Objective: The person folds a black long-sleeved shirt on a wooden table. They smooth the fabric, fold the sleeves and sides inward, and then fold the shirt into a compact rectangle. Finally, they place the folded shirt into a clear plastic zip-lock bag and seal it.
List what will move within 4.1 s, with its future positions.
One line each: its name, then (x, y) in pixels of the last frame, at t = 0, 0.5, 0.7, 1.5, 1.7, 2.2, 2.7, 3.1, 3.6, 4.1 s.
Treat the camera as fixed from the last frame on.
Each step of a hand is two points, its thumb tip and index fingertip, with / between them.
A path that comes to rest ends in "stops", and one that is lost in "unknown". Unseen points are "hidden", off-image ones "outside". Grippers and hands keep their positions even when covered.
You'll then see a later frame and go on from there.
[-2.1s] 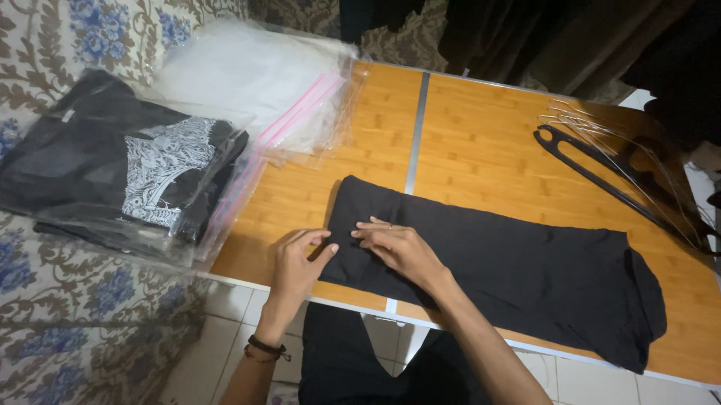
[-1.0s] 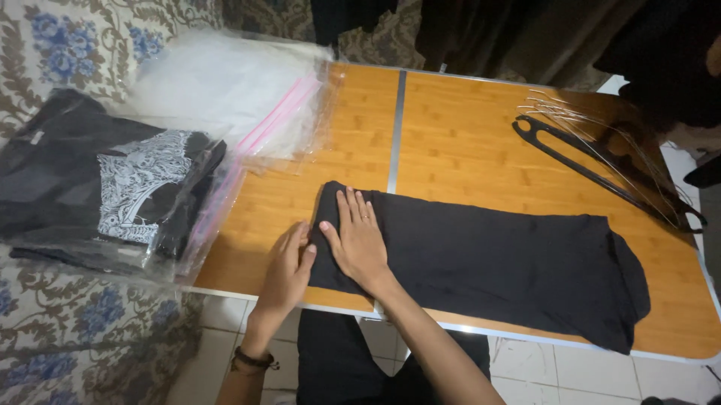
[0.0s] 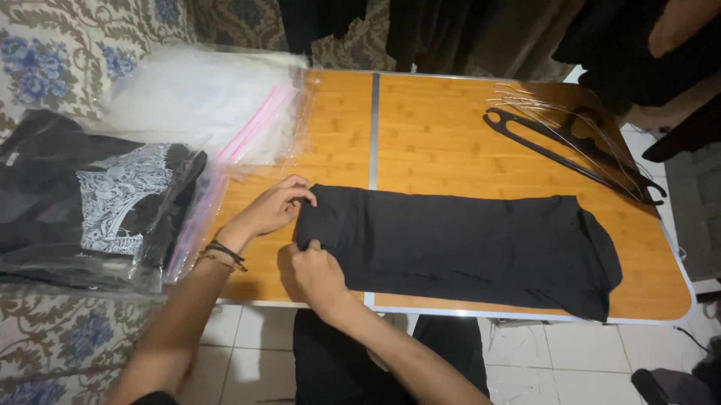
black button-up shirt: (453, 250) (422, 247) (418, 248) (481, 247) (485, 247) (488, 251) (497, 251) (500, 251) (490, 246) (487, 246)
left hand: (294, 208)/(311, 205) (265, 211)/(275, 200) (266, 208)/(271, 197) (501, 189)/(503, 171) (530, 195)/(532, 179) (546, 206)/(542, 187) (561, 209)/(558, 193) (554, 208)/(552, 192) (475, 213)/(475, 191) (472, 253)/(462, 206)
right hand: (300, 264)/(300, 251) (287, 261)/(267, 246) (292, 260)/(273, 249) (505, 257)/(518, 246) (534, 257)/(546, 246) (551, 255)/(566, 246) (563, 262)/(582, 253) (562, 261)/(580, 255) (513, 220)/(519, 194) (511, 221)/(518, 196)

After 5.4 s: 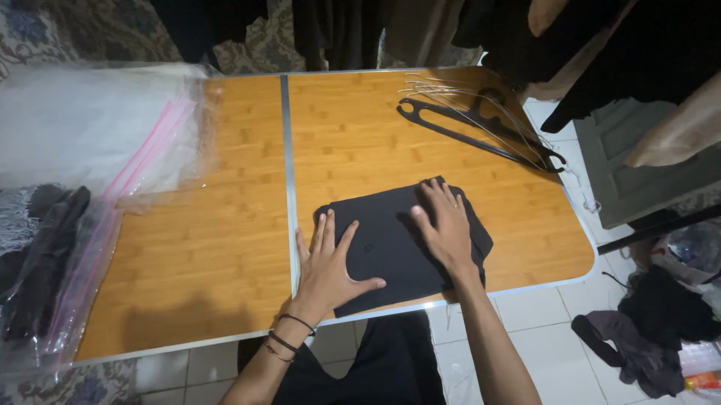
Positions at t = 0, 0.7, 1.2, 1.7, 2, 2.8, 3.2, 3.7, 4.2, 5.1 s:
black button-up shirt: (392, 245) (406, 249) (377, 239) (311, 226) (299, 223) stops
clear plastic zip-lock bag: hidden hidden hidden hidden hidden hidden hidden (103, 143) (138, 168) (188, 190)
left hand: (385, 286)/(353, 222) (433, 207)/(407, 190) (383, 189)/(364, 180) (271, 202)/(259, 206) (268, 205)/(247, 176) (151, 182)/(114, 152) (154, 177)/(147, 166) (150, 178)/(150, 167) (179, 210)/(189, 203) (236, 239)/(240, 230)
right hand: (416, 208)/(427, 186) (442, 276)/(454, 304) (411, 247)/(434, 250) (350, 189)/(362, 168) (299, 174)/(311, 144) (219, 164)/(198, 145) (175, 175)/(148, 145) (183, 166)/(169, 160) (214, 195)/(209, 192) (269, 214)/(264, 205)

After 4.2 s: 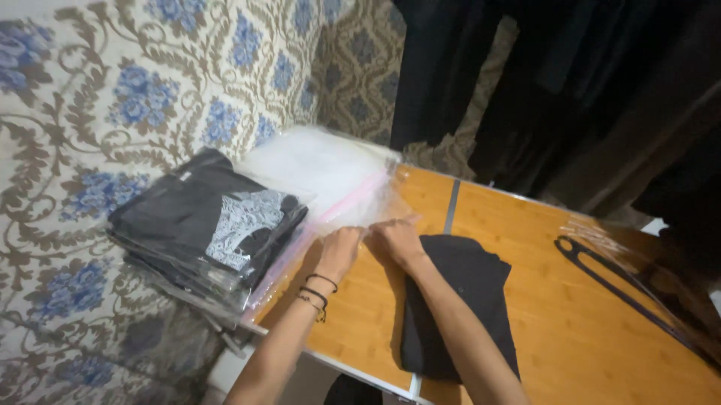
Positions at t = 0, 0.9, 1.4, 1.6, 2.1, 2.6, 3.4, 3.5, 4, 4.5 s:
clear plastic zip-lock bag: (344, 194) (391, 225) (392, 256) (408, 248) (421, 227) (420, 238) (420, 236) (418, 234) (427, 228) (454, 222)
left hand: (356, 234)/(364, 232) (405, 277)/(409, 272) (448, 291)/(444, 281) (457, 256)/(455, 265) (470, 242)/(465, 249) (466, 260)/(462, 262) (458, 254)/(451, 260) (460, 257)/(452, 262) (459, 247)/(454, 253) (428, 223)/(425, 229)
right hand: (380, 233)/(376, 229) (443, 270)/(444, 261) (450, 278)/(445, 282) (463, 267)/(457, 264) (468, 256)/(464, 255) (468, 265)/(464, 275) (481, 262)/(473, 268) (478, 261)/(464, 269) (488, 263)/(494, 272) (505, 259)/(506, 269)

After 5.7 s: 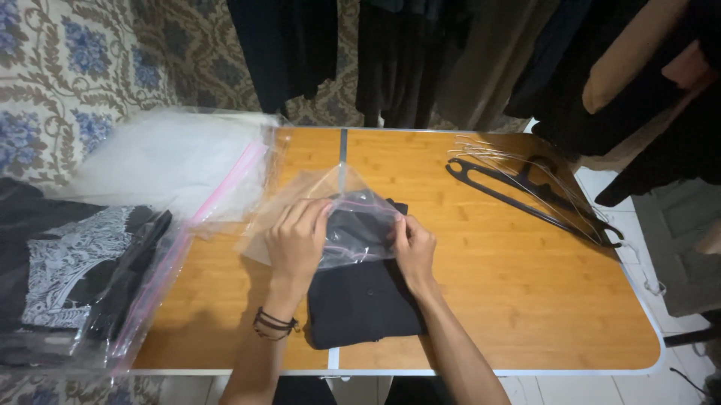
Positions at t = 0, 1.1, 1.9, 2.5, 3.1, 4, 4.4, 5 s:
black button-up shirt: (365, 276) (365, 276) (356, 275) (461, 284) (488, 290) stops
clear plastic zip-lock bag: (329, 219) (316, 221) (299, 238) (327, 240) (345, 255) (351, 243) (354, 241) (361, 241)
left hand: (328, 209)/(327, 204) (275, 242)/(281, 220) (258, 245)/(262, 233) (322, 265)/(321, 260) (337, 298)/(320, 258) (303, 214)/(293, 205) (301, 205)/(299, 198) (316, 227)/(308, 212)
right hand: (398, 215)/(393, 232) (406, 224)/(418, 216) (370, 254)/(395, 228) (480, 271)/(498, 249) (503, 278)/(542, 251) (311, 303)/(310, 303) (329, 309)/(327, 318) (456, 294)/(455, 285)

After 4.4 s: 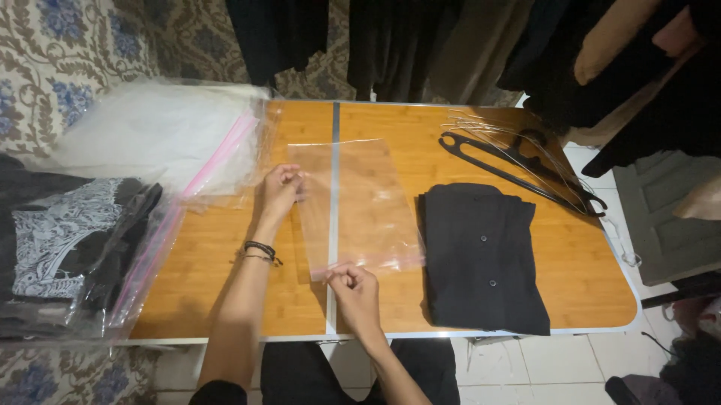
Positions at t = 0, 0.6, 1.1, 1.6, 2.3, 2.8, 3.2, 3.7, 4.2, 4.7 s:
black button-up shirt: (481, 256) (481, 256) (482, 254) (488, 251) (566, 209) (527, 205) (536, 217) (542, 244) (534, 244) (528, 239)
left hand: (300, 174)/(299, 168) (319, 192)/(311, 177) (450, 222)/(421, 218) (458, 216)/(437, 198) (509, 235)/(502, 217) (507, 235)/(488, 175) (469, 245)/(516, 196) (488, 336)/(475, 253) (489, 352)/(447, 243) (480, 342)/(444, 255)
right hand: (329, 273)/(328, 281) (453, 260)/(452, 252) (501, 228)/(520, 228) (512, 229)/(537, 207) (556, 226)/(601, 205) (504, 244)/(542, 204) (498, 259)/(536, 210) (582, 242)/(570, 219) (578, 244)/(560, 220) (571, 238)/(529, 211)

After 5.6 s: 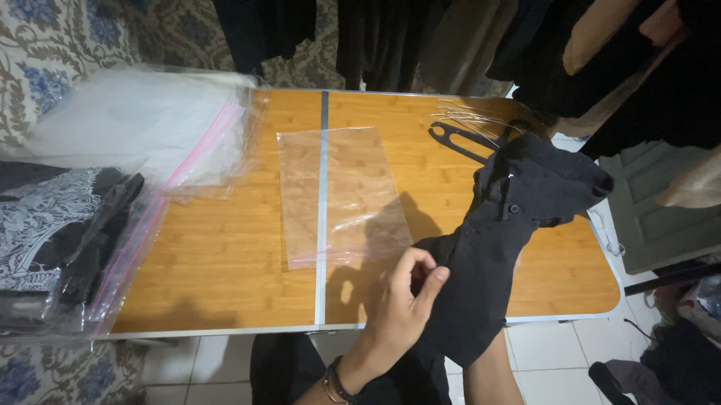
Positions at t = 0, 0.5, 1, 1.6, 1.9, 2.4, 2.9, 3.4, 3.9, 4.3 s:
black button-up shirt: (496, 242) (491, 244) (481, 244) (476, 251) (470, 256) (470, 258) (468, 263) (464, 271) (429, 320) (419, 323)
left hand: (446, 270)/(431, 266) (429, 270)/(421, 271) (433, 262)/(432, 262) (436, 264)/(432, 264) (426, 263)/(423, 249) (429, 270)/(430, 260) (425, 268)/(425, 259) (341, 264)/(338, 246) (324, 250)/(323, 245) (325, 249)/(324, 247)
right hand: (486, 248)/(474, 248) (475, 244)/(476, 244) (476, 248)/(478, 246) (485, 245)/(479, 235) (493, 245)/(477, 231) (474, 254)/(460, 240) (475, 307)/(462, 292) (450, 291)/(436, 276) (419, 267)/(404, 253) (416, 274)/(406, 260)

